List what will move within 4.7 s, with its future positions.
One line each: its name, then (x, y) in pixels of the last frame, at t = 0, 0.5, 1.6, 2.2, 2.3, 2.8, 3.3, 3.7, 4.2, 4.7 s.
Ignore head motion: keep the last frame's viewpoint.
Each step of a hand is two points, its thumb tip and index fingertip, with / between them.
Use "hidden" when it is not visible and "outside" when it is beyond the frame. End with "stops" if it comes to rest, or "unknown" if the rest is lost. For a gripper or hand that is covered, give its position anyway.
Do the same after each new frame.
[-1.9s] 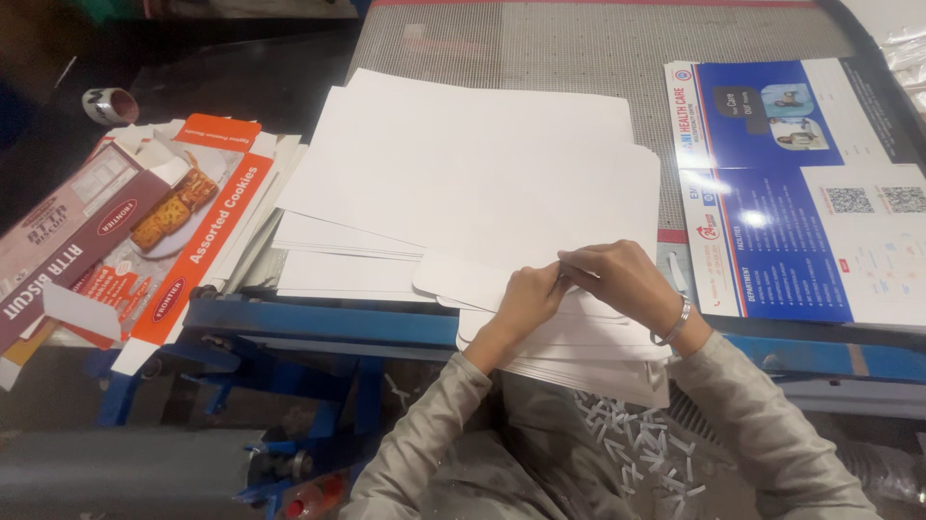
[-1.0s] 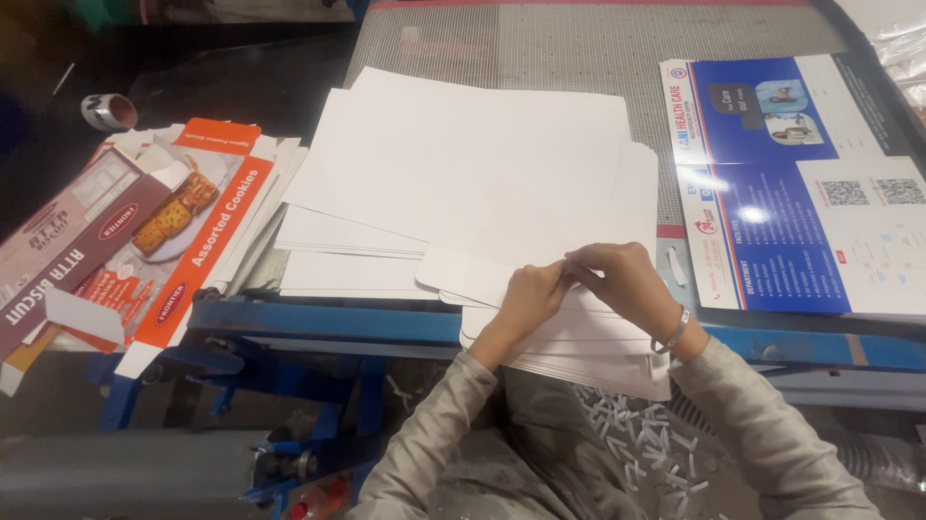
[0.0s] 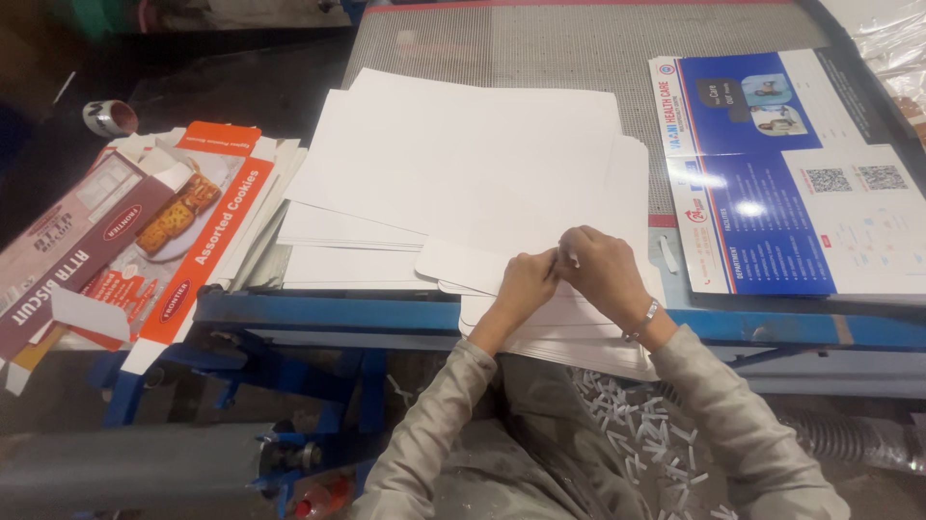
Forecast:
white and blue printed folder sheet: (469, 181) (453, 167) (471, 178) (478, 170) (477, 167) (475, 157) (478, 172) (481, 176) (473, 184) (481, 178)
left hand: (566, 262)/(562, 262) (553, 197)/(545, 227) (496, 225)/(479, 196) (534, 243)/(535, 222) (546, 248)/(539, 217) (538, 255)/(540, 217) (546, 265)/(530, 219) (549, 260)/(548, 251) (452, 248)/(466, 235) (579, 269)/(568, 255)
right hand: (563, 260)/(571, 250) (658, 328)/(684, 261) (606, 233)/(612, 231) (609, 225)/(621, 214) (602, 217)/(611, 190) (536, 212)/(535, 165) (585, 256)/(583, 225) (574, 266)/(567, 255) (580, 265)/(573, 255) (581, 259)/(580, 251)

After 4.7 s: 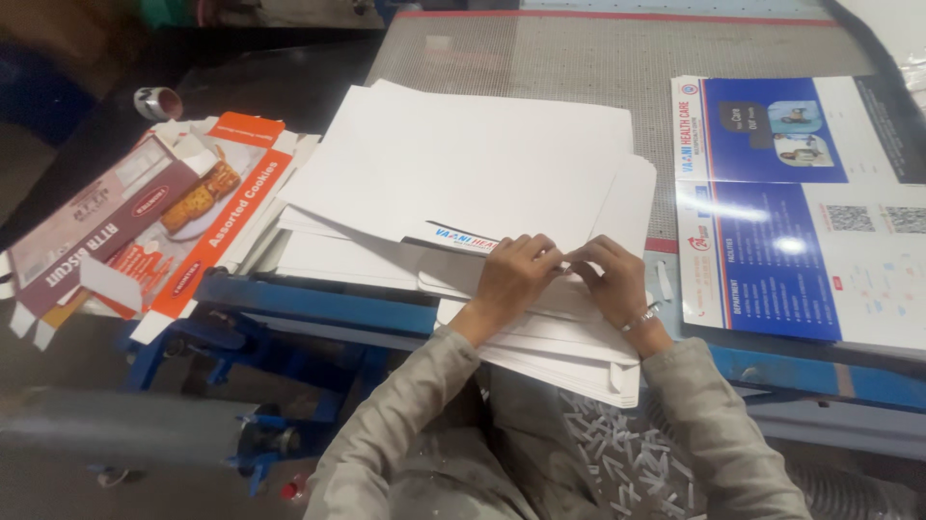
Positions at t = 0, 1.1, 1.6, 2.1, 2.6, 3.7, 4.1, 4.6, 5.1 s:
white and blue printed folder sheet: (466, 176) (515, 149) (579, 175) (671, 213) stops
white and blue printed folder sheet: hidden (455, 206) (455, 206) (455, 206) (455, 191) (460, 196) (455, 193) (467, 180) (457, 187)
left hand: (564, 275)/(555, 260) (425, 228)/(373, 184) (452, 272)/(447, 253) (490, 310)/(477, 248) (520, 312)/(505, 249) (547, 305)/(518, 251) (538, 292)/(511, 255) (540, 291)/(515, 252) (561, 293)/(555, 272)
right hand: (570, 265)/(568, 257) (698, 222)/(692, 227) unknown

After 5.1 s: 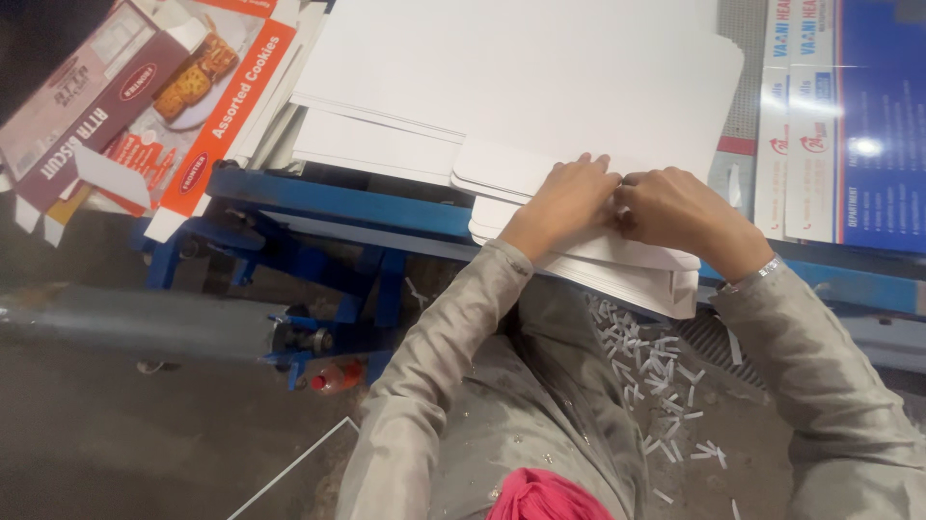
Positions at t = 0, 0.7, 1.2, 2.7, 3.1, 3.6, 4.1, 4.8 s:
white and blue printed folder sheet: (521, 79) (519, 66) (520, 55) (512, 79) (521, 67) (527, 75) (521, 68) (530, 41)
left hand: (616, 216)/(609, 191) (637, 195)/(637, 177) (624, 184)/(633, 172) (613, 184)/(615, 174) (615, 177)/(617, 169) (621, 183)/(619, 174) (541, 130)/(512, 103) (553, 153)/(563, 102)
right hand: (623, 225)/(624, 213) (657, 176)/(656, 168) (643, 176)/(644, 161) (670, 193)/(680, 179) (710, 236)/(715, 214) (640, 179)/(638, 168) (663, 170)/(668, 165) (485, 166)/(478, 120)

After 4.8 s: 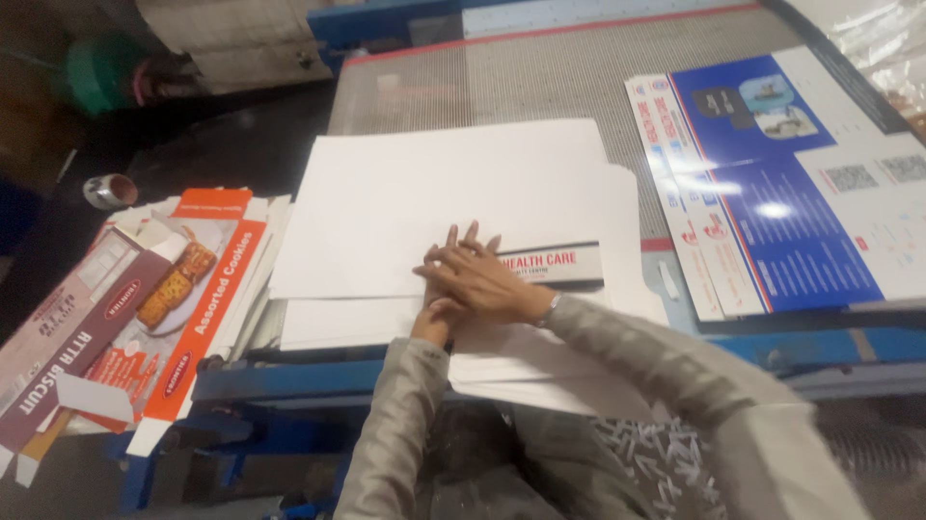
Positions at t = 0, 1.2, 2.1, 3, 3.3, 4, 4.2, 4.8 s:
white and blue printed folder sheet: (456, 214) (464, 217) (475, 207) (502, 193) (490, 192) (847, 152) (848, 184) (803, 184)
left hand: (501, 281)/(501, 238) (575, 304)/(560, 263) (581, 283)/(559, 284) (504, 279)/(519, 267) (475, 262)/(459, 248) (437, 244)/(385, 216) (440, 252)/(391, 220) (470, 268)/(438, 237)
right hand: (442, 307)/(429, 269) (593, 301)/(593, 280) (570, 280)/(571, 275) (569, 290)/(583, 287) (567, 280)/(586, 279) outside outside outside

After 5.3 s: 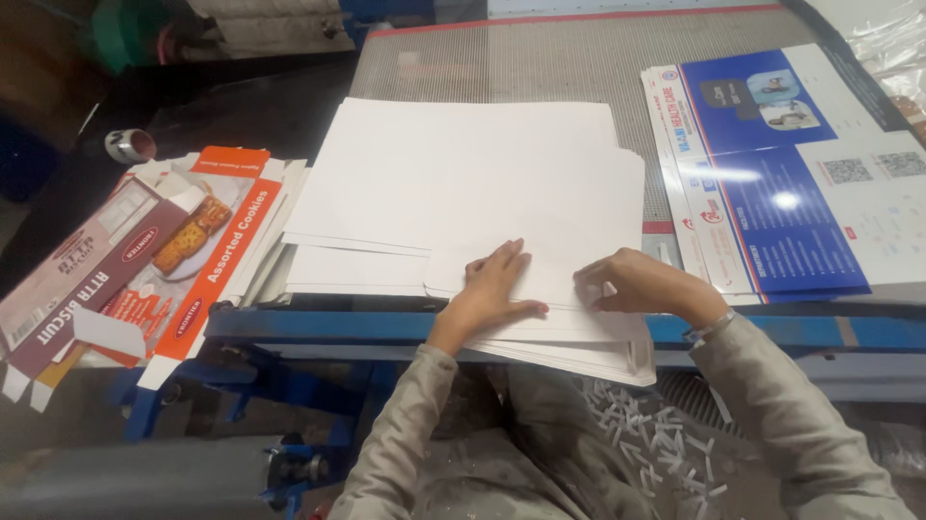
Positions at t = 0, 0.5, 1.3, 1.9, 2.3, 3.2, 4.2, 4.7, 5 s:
white and blue printed folder sheet: (467, 191) (467, 186) (470, 173) (469, 173) (465, 178) (464, 172) (470, 182) (475, 170) (463, 174)
left hand: (550, 312)/(525, 248) (562, 247)/(556, 240) (547, 253)/(548, 245) (550, 246)/(545, 244) (553, 244)/(548, 244) (545, 250)/(548, 250) (549, 245)/(546, 239) (495, 230)/(467, 200) (498, 223)/(466, 191)
right hand: (597, 304)/(577, 285) (568, 239)/(564, 232) (561, 239)/(562, 230) (550, 239)/(554, 236) (641, 222)/(642, 220) (551, 245)/(556, 242) (565, 252)/(566, 237) (589, 242)/(592, 239) (589, 240)/(593, 243)

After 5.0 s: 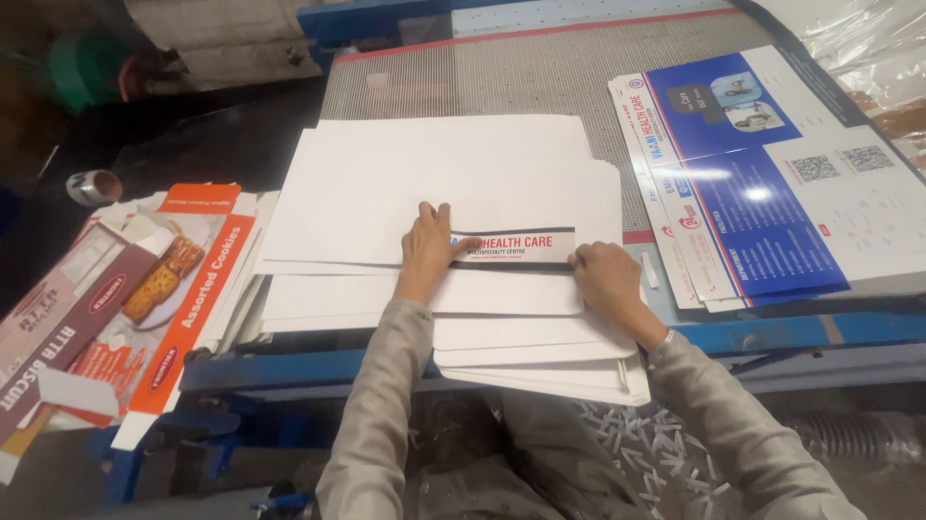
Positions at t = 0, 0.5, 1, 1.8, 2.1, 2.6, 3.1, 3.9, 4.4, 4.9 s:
white and blue printed folder sheet: (441, 198) (445, 206) (452, 208) (453, 203) (448, 207) (445, 205) (445, 199) (468, 196) (509, 125) (810, 149)
left hand: (480, 247)/(445, 215) (486, 252)/(467, 220) (481, 255)/(477, 225) (530, 251)/(531, 220) (534, 251)/(531, 220) (510, 268)/(520, 250) (429, 275)/(434, 250) (568, 256)/(558, 263) (429, 227)/(452, 207) (476, 212)/(487, 215)
right hand: (574, 259)/(578, 261) (570, 242)/(566, 216) (512, 221)/(525, 174) (514, 212)/(523, 166) (563, 271)/(561, 245) (569, 274)/(574, 272) (573, 256)/(563, 246) (564, 268)/(569, 261) (687, 170)/(682, 168) outside

